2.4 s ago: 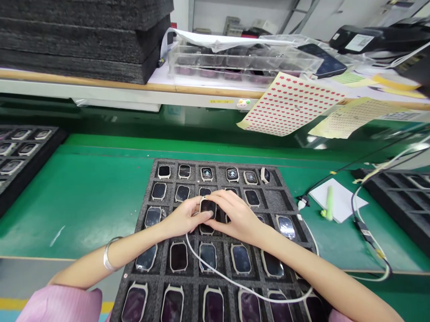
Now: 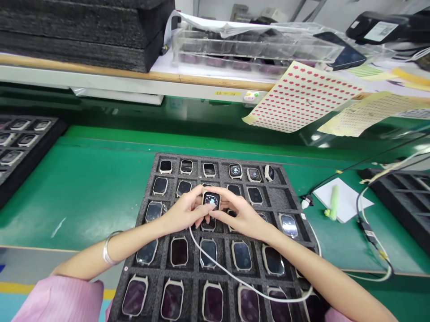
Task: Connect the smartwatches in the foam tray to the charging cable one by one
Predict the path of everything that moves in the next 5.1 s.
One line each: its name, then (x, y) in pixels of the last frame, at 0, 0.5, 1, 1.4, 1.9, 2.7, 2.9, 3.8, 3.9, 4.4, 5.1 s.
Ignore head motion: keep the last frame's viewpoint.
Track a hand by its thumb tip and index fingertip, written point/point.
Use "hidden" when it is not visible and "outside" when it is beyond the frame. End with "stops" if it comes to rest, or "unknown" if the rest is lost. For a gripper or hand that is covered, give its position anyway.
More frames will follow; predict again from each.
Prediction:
white charging cable with black dock: (250, 288) (249, 289) (256, 292) (261, 302) (256, 297) (250, 289) (249, 287) (251, 289) (251, 290) (250, 292) (252, 298)
silver smartwatch: (211, 201) (213, 206) (224, 215) (289, 202) (286, 200) (282, 198) stops
silver smartwatch: (255, 195) (255, 195) (255, 195) (255, 195) (257, 196) (211, 205) (211, 205) (211, 208) (212, 209) (221, 210) (240, 202)
left hand: (215, 205)/(211, 201) (219, 211)/(212, 205) (221, 237)/(224, 215) (225, 223)/(214, 226) (219, 224)/(220, 212) (221, 211)/(217, 210) (221, 212)/(216, 210) (218, 213)/(216, 207) (218, 214)/(216, 209) (219, 221)/(221, 206) (220, 226)/(220, 212)
right hand: (212, 211)/(204, 189) (215, 217)/(208, 195) (225, 220)/(219, 201) (288, 206)/(282, 190) (256, 202)/(252, 190) (210, 215)/(207, 198) (209, 214)/(207, 196) (212, 219)/(209, 196) (213, 220)/(209, 197) (222, 216)/(219, 196) (232, 200)/(230, 188)

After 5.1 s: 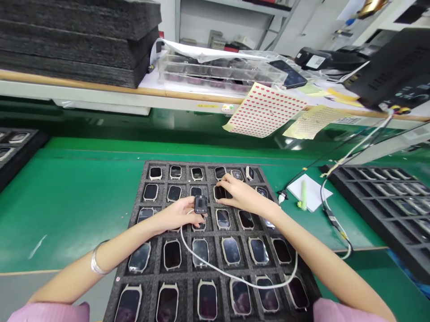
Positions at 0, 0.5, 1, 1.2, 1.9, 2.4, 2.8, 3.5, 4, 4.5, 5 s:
white charging cable with black dock: (239, 280) (240, 279) (236, 273) (238, 275) (237, 275) (236, 273) (236, 274) (239, 271) (236, 271) stops
silver smartwatch: (226, 197) (237, 191) stops
silver smartwatch: (220, 192) (200, 201) (197, 201) (198, 202) (200, 204) (201, 204) (200, 204) (202, 200) stops
left hand: (208, 221)/(209, 209) (208, 218)/(206, 206) (206, 204)/(203, 202) (205, 205)/(204, 204) (205, 209)/(204, 208) (201, 196)/(200, 215) (203, 202)/(201, 211) (202, 195)/(199, 211) (199, 191)/(198, 209) (208, 206)/(202, 211) (198, 191)/(197, 216)
right hand: (219, 199)/(216, 188) (200, 211)/(196, 197) (195, 210)/(194, 193) (197, 210)/(194, 196) (200, 212)/(195, 194) (199, 212)/(197, 196) (197, 216)/(196, 195) (199, 207)/(198, 194) (198, 212)/(195, 192) (200, 211)/(196, 193) (202, 207)/(198, 195)

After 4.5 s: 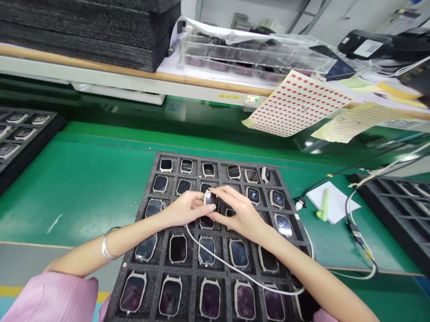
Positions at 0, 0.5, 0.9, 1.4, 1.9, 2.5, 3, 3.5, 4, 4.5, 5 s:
silver smartwatch: (211, 200) (214, 200) (213, 201) (210, 203) (211, 200) (208, 200) (212, 206) (213, 199) (216, 200) (225, 193) (214, 200)
left hand: (220, 207)/(212, 211) (211, 190)/(208, 216) (212, 192)/(210, 216) (219, 207)/(213, 209) (215, 201)/(215, 206) (214, 201)/(210, 211) (216, 211)/(218, 212) (217, 206)/(215, 204) (216, 214)/(214, 209) (215, 208)/(211, 210) (207, 211)/(206, 212)
right hand: (210, 211)/(208, 191) (213, 207)/(210, 194) (212, 211)/(209, 191) (207, 213)/(207, 192) (213, 207)/(207, 188) (209, 207)/(204, 191) (217, 207)/(211, 192) (217, 213)/(211, 188) (215, 210)/(213, 188) (222, 202)/(222, 184) (213, 210)/(210, 191)

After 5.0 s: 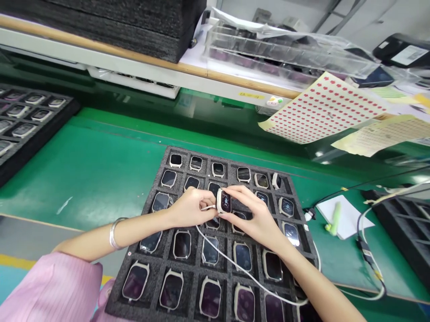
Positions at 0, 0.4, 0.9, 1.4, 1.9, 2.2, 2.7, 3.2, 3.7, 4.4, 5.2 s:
white charging cable with black dock: (254, 281) (252, 283) (253, 280) (253, 278) (252, 277) (254, 279) (254, 286) (254, 284) (255, 291) (255, 291) (256, 296)
silver smartwatch: (224, 201) (223, 204) (222, 204) (228, 202) (225, 205) (225, 205) (223, 205) (221, 203) (222, 212) (221, 211) (221, 208)
left hand: (215, 212)/(215, 213) (215, 217)/(217, 215) (224, 220)/(218, 215) (228, 214)/(221, 217) (226, 217)/(224, 217) (226, 217)/(222, 218) (231, 213)/(223, 212) (228, 209)/(224, 207) (226, 220)/(223, 207) (227, 218)/(229, 205) (231, 213)/(232, 207)
right hand: (222, 212)/(221, 191) (220, 216)/(220, 195) (221, 219)/(219, 196) (231, 208)/(222, 190) (227, 216)/(219, 193) (226, 218)/(220, 192) (217, 216)/(221, 187) (219, 215)/(218, 187) (220, 225)/(215, 198) (219, 226)/(216, 196) (230, 206)/(217, 193)

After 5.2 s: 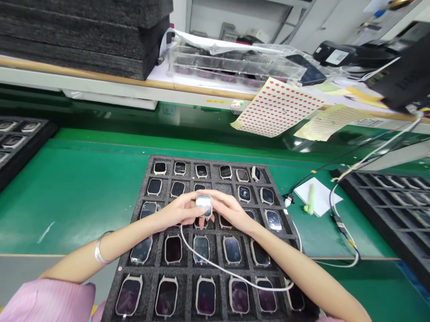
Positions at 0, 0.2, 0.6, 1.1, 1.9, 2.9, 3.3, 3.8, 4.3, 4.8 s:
white charging cable with black dock: (239, 278) (240, 281) (241, 273) (233, 256) stops
silver smartwatch: (204, 205) (205, 205) (206, 198) (208, 193) (209, 195) (208, 199) (210, 196) stops
left hand: (211, 208)/(214, 203) (211, 209)/(213, 206) (211, 203)/(209, 201) (209, 205)/(205, 208) (202, 205)/(204, 211) (203, 212)/(205, 216) (207, 211)/(206, 213) (205, 209)/(204, 211) (203, 212)/(207, 213) (210, 213)/(212, 207)
right hand: (211, 201)/(199, 191) (212, 202)/(198, 190) (205, 211)/(201, 188) (206, 200)/(203, 188) (207, 205)/(203, 187) (208, 211)/(205, 192) (211, 207)/(206, 188) (212, 206)/(208, 187) (207, 208)/(204, 189) (208, 206)/(204, 188)

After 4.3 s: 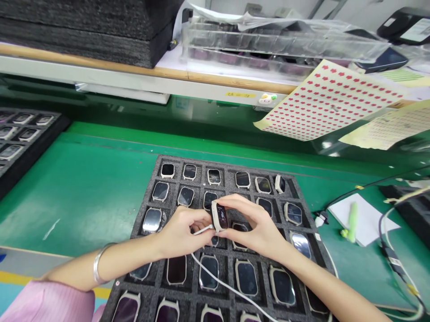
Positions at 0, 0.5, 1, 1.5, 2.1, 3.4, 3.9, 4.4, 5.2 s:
white charging cable with black dock: (250, 301) (253, 307) (252, 309) (248, 314) (256, 312) (256, 298) (256, 277) (257, 292) (257, 299)
silver smartwatch: (220, 216) (222, 214) (213, 211) (211, 216) (218, 213) (219, 217) (225, 209) (220, 221) (217, 220)
left hand: (212, 232)/(217, 234) (222, 237)/(224, 228) (219, 216)/(213, 210) (216, 218)/(218, 210) (224, 234)/(221, 220) (221, 226)/(216, 232) (205, 198)/(194, 195) (223, 224)/(211, 215) (216, 226)/(207, 221)
right hand: (218, 230)/(215, 206) (219, 227)/(215, 204) (218, 223)/(211, 198) (214, 221)/(202, 201) (217, 224)/(211, 201) (222, 228)/(209, 206) (233, 193)/(214, 201) (218, 223)/(211, 217) (221, 217)/(210, 207)

